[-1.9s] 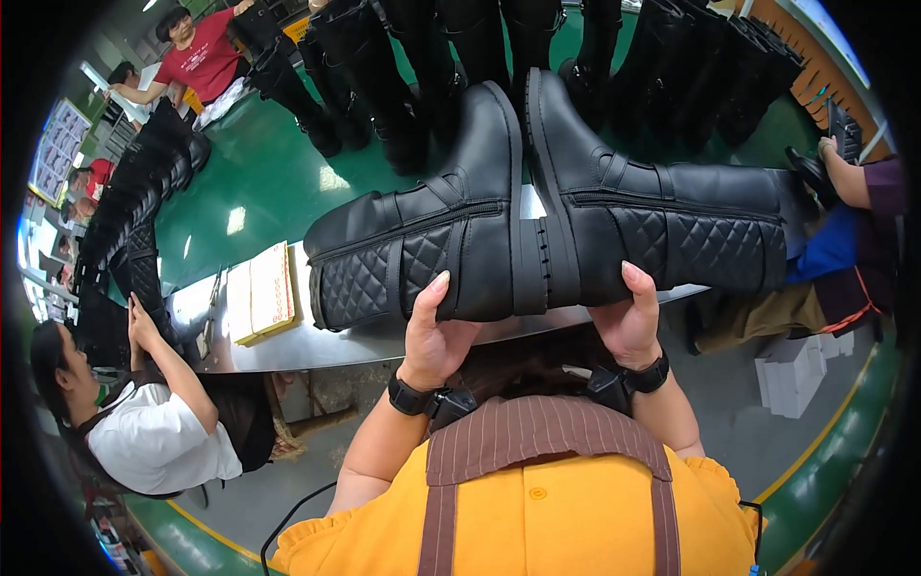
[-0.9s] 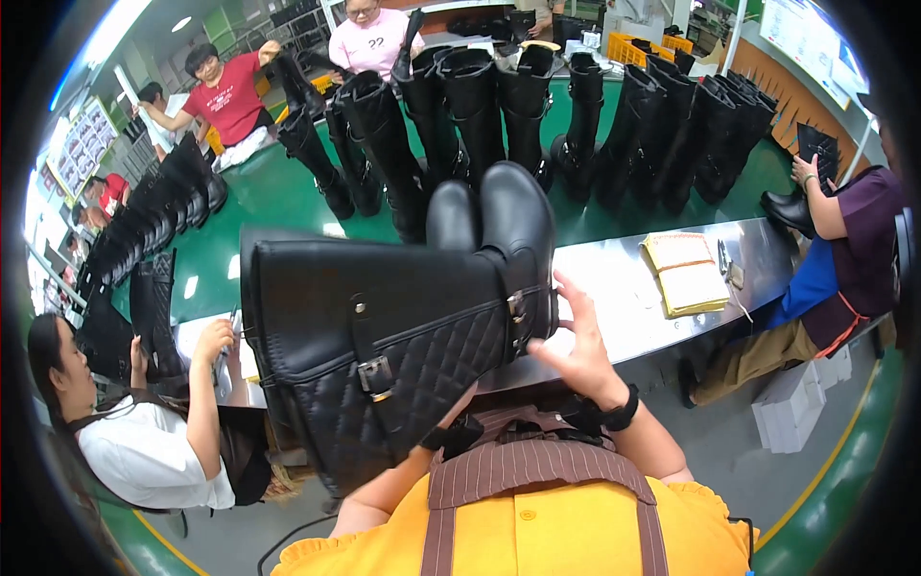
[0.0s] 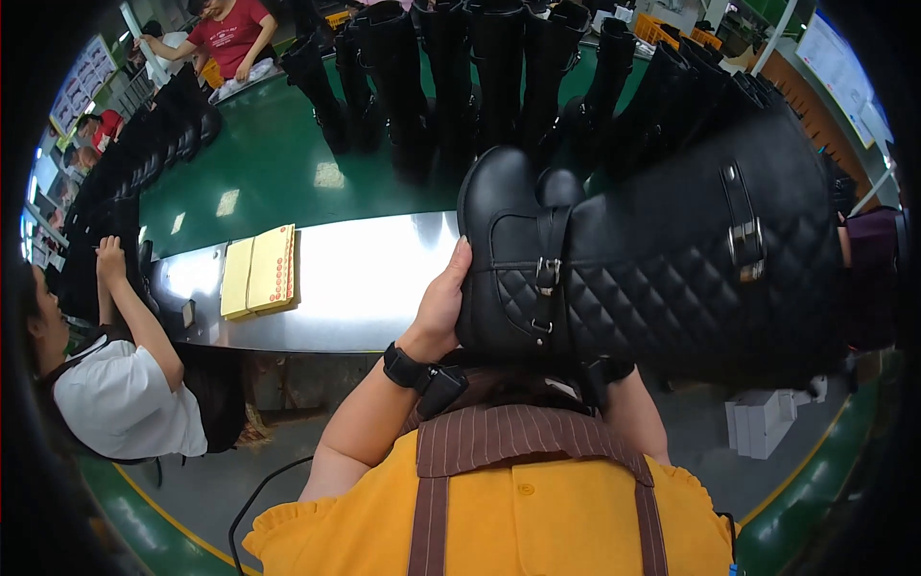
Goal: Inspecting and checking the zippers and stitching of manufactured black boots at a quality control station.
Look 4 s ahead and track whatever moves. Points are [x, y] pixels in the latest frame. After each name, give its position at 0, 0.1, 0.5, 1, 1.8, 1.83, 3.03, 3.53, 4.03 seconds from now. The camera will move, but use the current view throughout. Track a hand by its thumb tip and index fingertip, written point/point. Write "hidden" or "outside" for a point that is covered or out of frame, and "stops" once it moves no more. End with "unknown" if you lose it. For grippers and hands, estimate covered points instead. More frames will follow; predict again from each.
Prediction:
black quilted tall boot: [648, 259] [643, 210] [479, 142] [473, 148] [462, 109] [463, 111] [524, 178] [544, 240] [555, 199]
black quilted tall boot: [561, 190] [570, 183] [619, 147] [603, 148] [598, 131] [597, 132] [613, 203] [621, 293] [583, 248]
left hand: [462, 240]/[509, 245] [455, 244]/[503, 243] [414, 251]/[459, 231] [414, 245]/[454, 229] [425, 252]/[455, 234] [425, 252]/[456, 234] [448, 258]/[497, 247] [460, 275]/[489, 272] [458, 237]/[489, 247]
right hand: [612, 278]/[575, 268] [612, 276]/[575, 267] [659, 277]/[616, 249] [644, 264]/[605, 248] [633, 266]/[597, 249] [633, 266]/[597, 249] [572, 294]/[578, 261] [666, 126]/[657, 38] [690, 127]/[665, 37]

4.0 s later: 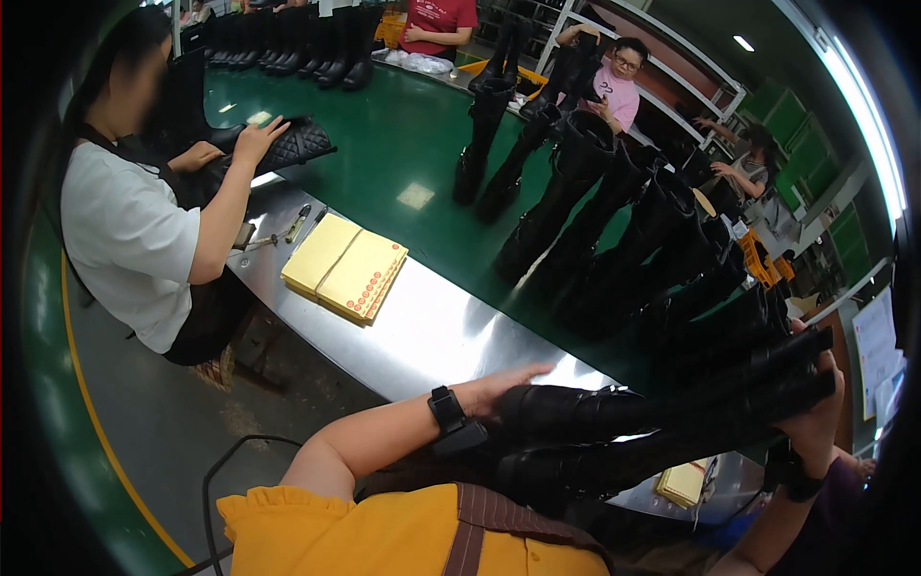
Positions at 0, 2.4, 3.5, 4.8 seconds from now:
black quilted tall boot: [662, 403] hidden [692, 172] [692, 172]
black quilted tall boot: [669, 451] hidden [715, 190] [715, 190]
black quilted tall boot: [557, 194] [557, 194] [557, 194] [514, 138]
black quilted tall boot: [597, 223] [597, 223] [597, 223] [552, 181]
left hand: [550, 366]/[562, 386] [491, 305]/[490, 306] [496, 298]/[495, 297] [533, 195]/[518, 185]
right hand: [764, 403]/[789, 338] [710, 194]/[708, 193] [693, 424]/[697, 406] [589, 464]/[591, 464]

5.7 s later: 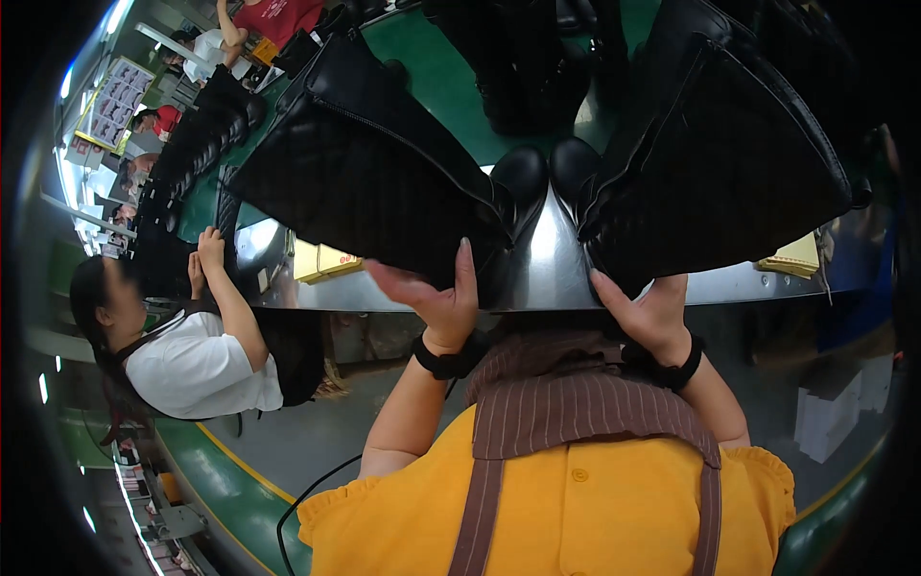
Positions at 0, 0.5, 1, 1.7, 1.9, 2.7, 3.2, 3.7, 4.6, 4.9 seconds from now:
black quilted tall boot: [389, 180] [424, 151] [418, 149] [452, 136] [442, 146] stops
black quilted tall boot: [698, 166] [758, 171] [762, 186] [762, 186] [762, 186] [774, 167] stops
left hand: [472, 238]/[399, 220] [457, 233]/[454, 215] [519, 277]/[487, 241] [530, 271]/[505, 245] [526, 271]/[485, 240] [674, 238]/[665, 254] [745, 98]/[769, 157] [475, 297]/[453, 278] [542, 338]/[541, 311] [549, 326]/[547, 301]
right hand: [613, 270]/[621, 241] [721, 234]/[737, 223] [541, 250]/[546, 244] [563, 111]/[550, 172] [621, 298]/[629, 296] [688, 268]/[700, 243] [676, 275]/[694, 239] [689, 275]/[698, 228] [790, 226]/[796, 209] [791, 228]/[798, 222]

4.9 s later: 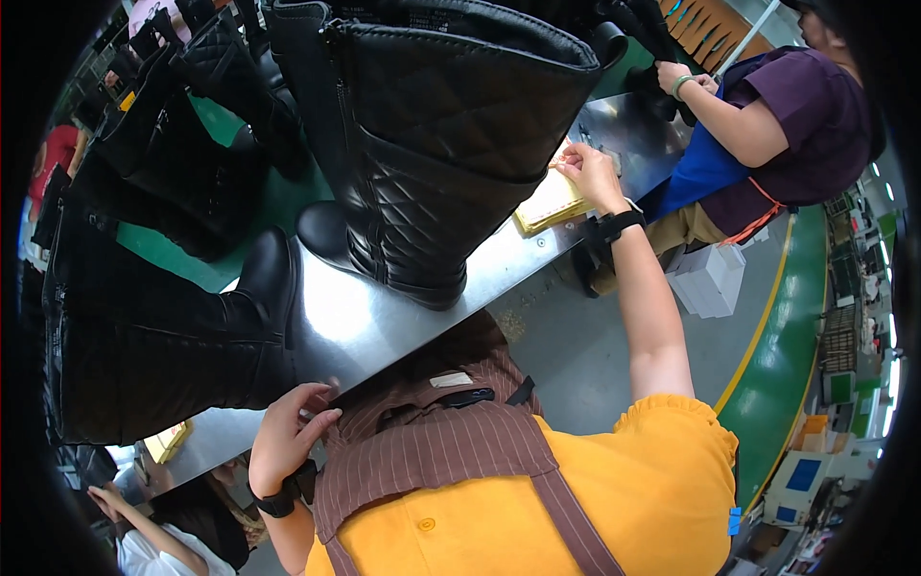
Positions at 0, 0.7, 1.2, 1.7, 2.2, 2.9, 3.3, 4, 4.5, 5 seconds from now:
black quilted tall boot: [173, 338] [173, 338] [173, 338] [173, 338] [173, 338] [181, 279] [311, 247] outside hidden [270, 2]
black quilted tall boot: [424, 158] [424, 158] [401, 148] [370, 138] [369, 160] [347, 181] [418, 76] [244, 114] outside outside
small round red sticker: [555, 164] [504, 176] [383, 214] [393, 159] [384, 163] [341, 186] hidden hidden hidden hidden
left hand: [338, 415]/[327, 390] [335, 294]/[330, 274] [363, 105]/[376, 106] [338, 118]/[369, 108] [319, 139]/[341, 111] [240, 340]/[216, 311] [448, 299]/[320, 252] [203, 281]/[195, 273] [217, 293]/[219, 294] [232, 295]/[232, 298]
right hand: [560, 166]/[566, 155] [572, 147]/[580, 148] [405, 217]/[417, 215] [401, 159]/[420, 161] [484, 93]/[536, 53] [507, 109]/outside [391, 385]/[408, 92] unknown

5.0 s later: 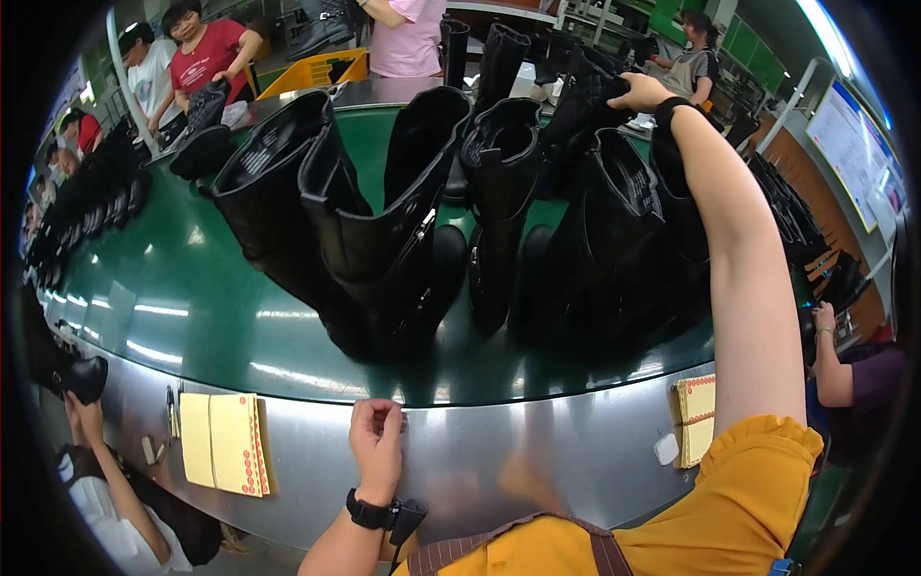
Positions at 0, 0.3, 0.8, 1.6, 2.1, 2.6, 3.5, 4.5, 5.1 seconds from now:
black quilted tall boot: [576, 115] [603, 108] [603, 108] hidden hidden hidden hidden hidden hidden
black quilted tall boot: [660, 91] [641, 110] [641, 110] hidden hidden hidden hidden hidden hidden
black quilted tall boot: [499, 209] [499, 209] [505, 238] [449, 368] [366, 362] [401, 440] [409, 441] [475, 326] [636, 521]
black quilted tall boot: [593, 238] [593, 238] [553, 283] [670, 456] [662, 412] [648, 477] [652, 472] [447, 495] [707, 486]
left hand: [396, 408]/[394, 410] [407, 404]/[404, 405] [412, 389]/[412, 388] [527, 512]/[520, 475] [490, 515]/[471, 482] [475, 535]/[477, 498] [466, 538]/[484, 499] [535, 484]/[510, 452] [554, 519]/[539, 450]
right hand: [608, 103]/[617, 76] [651, 7]/[656, 11] [519, 222]/[548, 150] [589, 553]/[676, 479] [568, 500]/[584, 466] [624, 506]/[599, 488] [619, 517]/[586, 499] [587, 516]/[635, 453] [646, 457]/[611, 442]

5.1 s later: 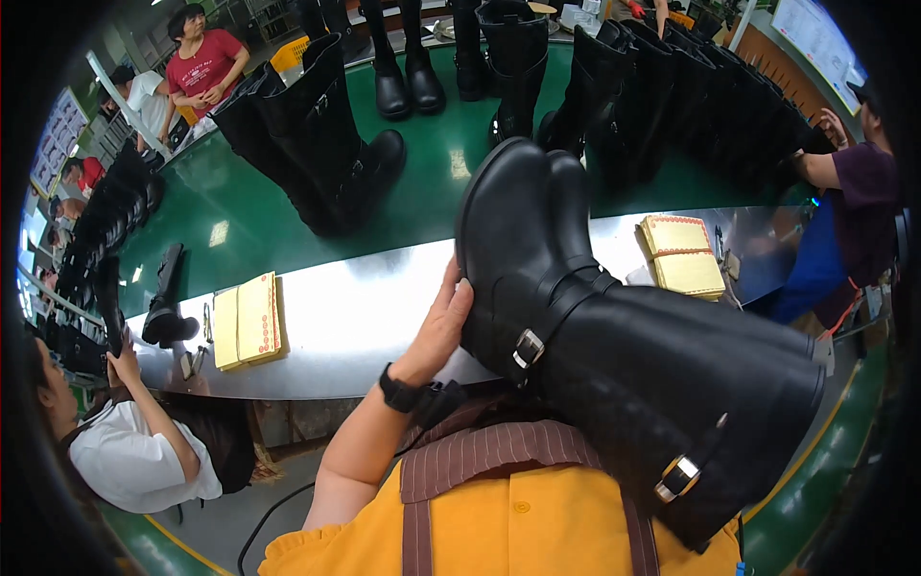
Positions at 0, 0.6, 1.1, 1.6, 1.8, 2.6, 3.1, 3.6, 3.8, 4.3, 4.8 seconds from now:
black quilted tall boot: [619, 367] [605, 395] [474, 190] [443, 186] [447, 185] [443, 163] [452, 147] [479, 153] [450, 188] [522, 285] [548, 186]
black quilted tall boot: [676, 310] [649, 325] [614, 197] [561, 184] [558, 181] [568, 156] [571, 146] [577, 155] [557, 189] [591, 325] [599, 243]
left hand: [467, 288]/[459, 241] [431, 283]/[480, 277] [418, 274]/[469, 258] [403, 285]/[442, 269] [405, 284]/[441, 268] [417, 288]/[425, 264] [410, 275]/[436, 254] [426, 285]/[475, 265] [427, 302]/[450, 268] [455, 315]/[476, 296] [414, 242]/[452, 231]
right hand: [591, 269]/[557, 262] [601, 288]/[565, 279] [615, 269]/[569, 255] [615, 270]/[574, 259] [614, 266]/[577, 256] [615, 277]/[581, 260] [620, 261]/[585, 247] [603, 288]/[558, 267] [536, 308]/[553, 255] [655, 220]/[668, 120] [675, 188]/[704, 101]

